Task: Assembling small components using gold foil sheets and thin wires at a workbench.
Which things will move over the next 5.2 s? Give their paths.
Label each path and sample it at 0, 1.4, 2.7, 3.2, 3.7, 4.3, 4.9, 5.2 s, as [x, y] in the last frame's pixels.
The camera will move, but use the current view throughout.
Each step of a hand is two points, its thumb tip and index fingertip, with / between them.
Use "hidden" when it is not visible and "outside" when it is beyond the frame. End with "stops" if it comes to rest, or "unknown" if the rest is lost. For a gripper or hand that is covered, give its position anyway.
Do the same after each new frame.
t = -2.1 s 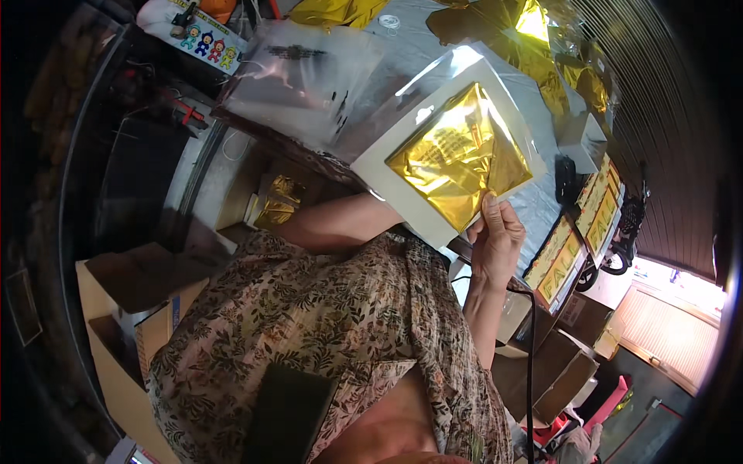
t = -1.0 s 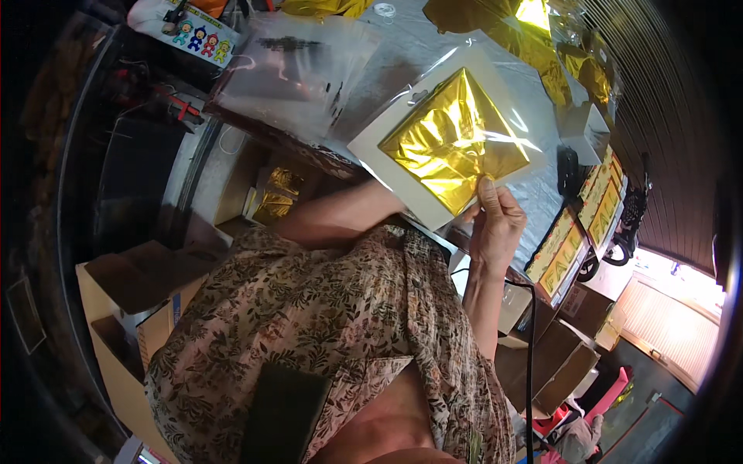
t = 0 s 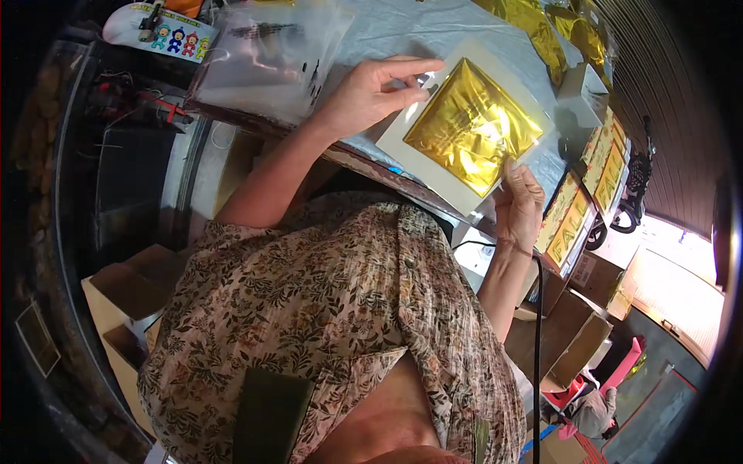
gold foil and backing card in a clear bag: [471, 128] [466, 141] [463, 143] [474, 137] [469, 137] [458, 133] [451, 131] [447, 137]
left hand: [423, 96]/[443, 65] [418, 108]/[429, 70] [411, 141]/[419, 83] [416, 135]/[424, 144] [426, 95]/[441, 98] [422, 73]/[441, 82] [418, 67]/[447, 82] [398, 59]/[427, 73]
right hand: [510, 168]/[505, 157] [508, 172]/[497, 161] [505, 172]/[497, 162] [510, 171]/[503, 158] [511, 166]/[502, 158] [501, 179]/[489, 169] [485, 181]/[482, 175] [487, 178]/[485, 170]

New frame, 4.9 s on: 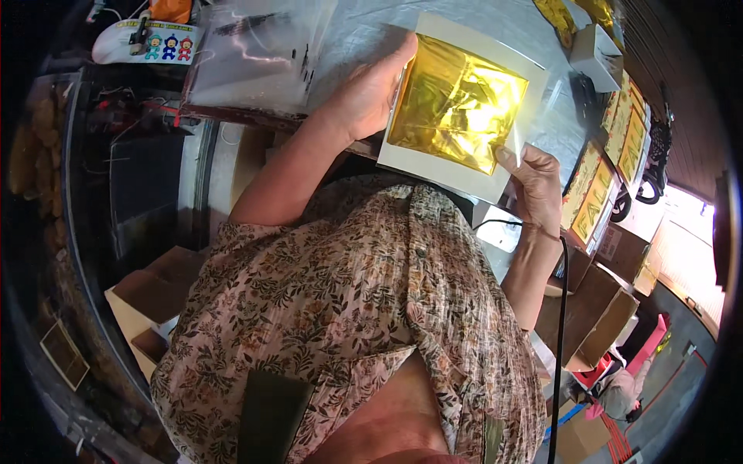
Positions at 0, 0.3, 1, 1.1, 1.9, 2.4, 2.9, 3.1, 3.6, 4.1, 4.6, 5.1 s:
gold foil and backing card in a clear bag: [456, 103] [452, 110] [466, 97] [468, 95] [467, 93] [467, 90] [473, 93] [477, 89] [477, 90] [481, 99] [464, 104] [457, 112]
thin translucent straw: hidden hidden hidden hidden hidden hidden [521, 37] [524, 46] [518, 49] [511, 52] [450, 19] hidden
left hand: [410, 38]/[445, 51] [387, 33]/[422, 44] [450, 28]/[456, 28] [450, 31]/[454, 27] [460, 31]/[461, 32] [464, 43]/[460, 11] [467, 52]/outside [470, 46]/outside [465, 50]/outside [467, 76]/[466, 7] [462, 71]/[469, 13] [450, 62]/[464, 30]
right hand: [499, 155]/[495, 148] [501, 151]/[498, 143] [535, 101]/[529, 92] [538, 88]/[532, 81] [611, 48]/[615, 50] [599, 34]/[603, 35] [553, 49]/[550, 41] [539, 66]/[546, 56] [565, 88]/[570, 77] [543, 55]/[541, 46] [474, 28]/[475, 16] [450, 61]/[448, 29]

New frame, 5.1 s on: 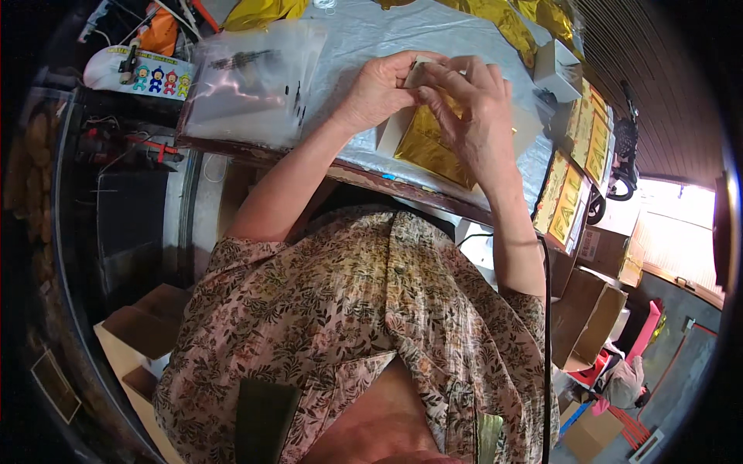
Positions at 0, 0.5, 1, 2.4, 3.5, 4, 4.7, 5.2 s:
gold foil and backing card in a clear bag: [439, 139] [441, 127] [439, 132] [430, 129] [460, 139] [477, 144] [493, 145] [446, 109]
left hand: [431, 95]/[442, 64] [425, 71]/[435, 60] [412, 55]/[423, 45] [414, 64]/[400, 46] [460, 67]/[464, 68] [487, 83]/[496, 74] [511, 78]/[511, 69] [410, 39]/[414, 37]
right hand: [432, 94]/[431, 65] [517, 93]/[512, 89] [520, 99]/[515, 94] [431, 130]/[456, 92] [474, 82]/[477, 61] [511, 86]/[514, 74] [555, 59]/[555, 63] [623, 262]/[622, 252]

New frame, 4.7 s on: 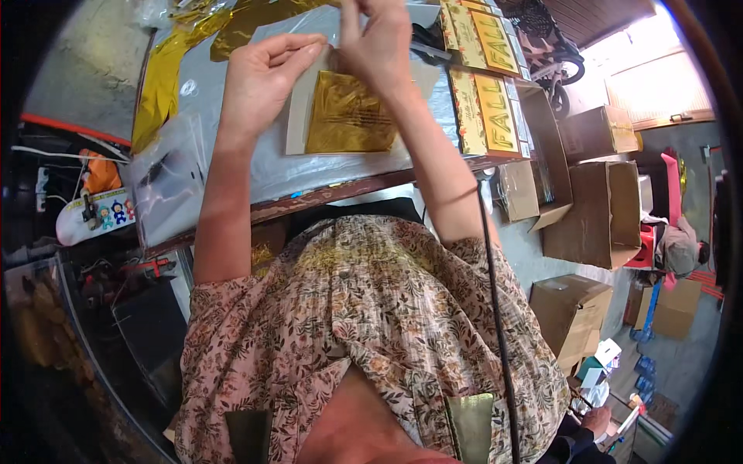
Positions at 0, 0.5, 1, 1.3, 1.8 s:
gold foil and backing card in a clear bag: [353, 113] [320, 107] [318, 112] [314, 114] [320, 114]
left hand: [318, 50]/[321, 40] [254, 76]/[260, 70] [256, 78]/[251, 64] [284, 91]/[288, 83] [287, 99]/[292, 89]
right hand: outside/[352, 1] [598, 130]/[590, 121] [592, 210]/[602, 217] [596, 111]/[599, 99] [412, 46]/[412, 52]

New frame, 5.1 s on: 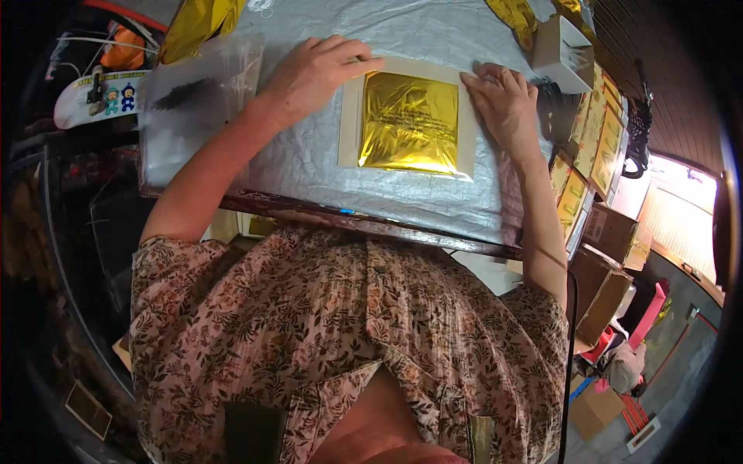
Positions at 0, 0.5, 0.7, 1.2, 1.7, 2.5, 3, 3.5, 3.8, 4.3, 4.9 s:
gold foil and backing card in a clear bag: [410, 122] [407, 122] [407, 122] [407, 122] [398, 122] [385, 225] [228, 269] [260, 222] stops
left hand: [340, 73]/[383, 64] [344, 77]/[379, 60] [333, 78]/[372, 62] [325, 76]/[360, 58] [330, 73]/[359, 55] [292, 117]/[311, 108] [195, 252]/[199, 252] [250, 201]/[243, 185] [309, 187]/[312, 168] [283, 210]/[290, 196] [315, 185]/[317, 174]
right hand: [478, 93]/[469, 79] [369, 103]/[394, 59] [408, 102]/[429, 63] [461, 107]/[473, 75] [463, 73]/[471, 60] [515, 118]/[505, 109] [602, 233]/[590, 216] [505, 258]/[500, 248] [443, 245]/[455, 216] [455, 243]/[465, 224] [434, 246]/[449, 223]

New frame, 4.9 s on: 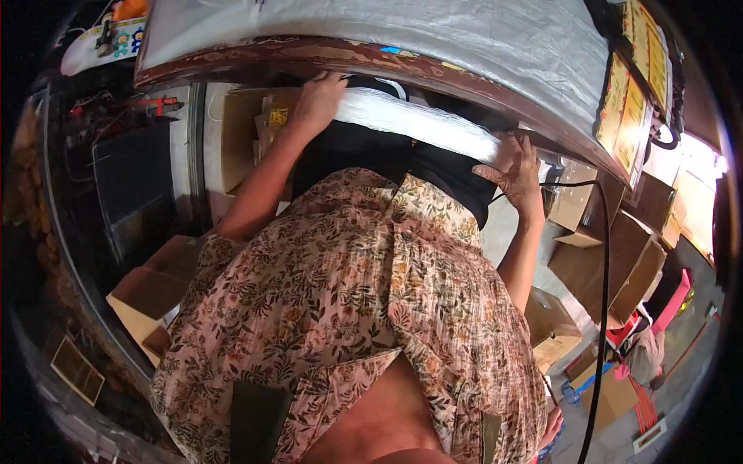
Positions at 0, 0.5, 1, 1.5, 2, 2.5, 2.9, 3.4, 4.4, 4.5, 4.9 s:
single thin white string: hidden hidden hidden [440, 113] [532, 105] [511, 81] [544, 91] [572, 123] [653, 98] [567, 125] [664, 54]
left hand: [344, 83]/[347, 73] [334, 97]/[344, 85] [422, 117]/[426, 114] [425, 105]/[428, 99] [537, 31]/[548, 39] [558, 51]/[550, 52] [602, 70]/[591, 67] [603, 105]/[597, 116] [640, 98]/[621, 124] [644, 83]/[621, 108] [649, 55]/[634, 88]
right hand: [487, 159]/[503, 134] [496, 159]/[506, 141] [487, 141]/[488, 124] [458, 126]/[461, 119] [577, 33]/[574, 30] [613, 73]/[612, 51] [600, 84]/[595, 72] [676, 114]/[660, 88] unknown

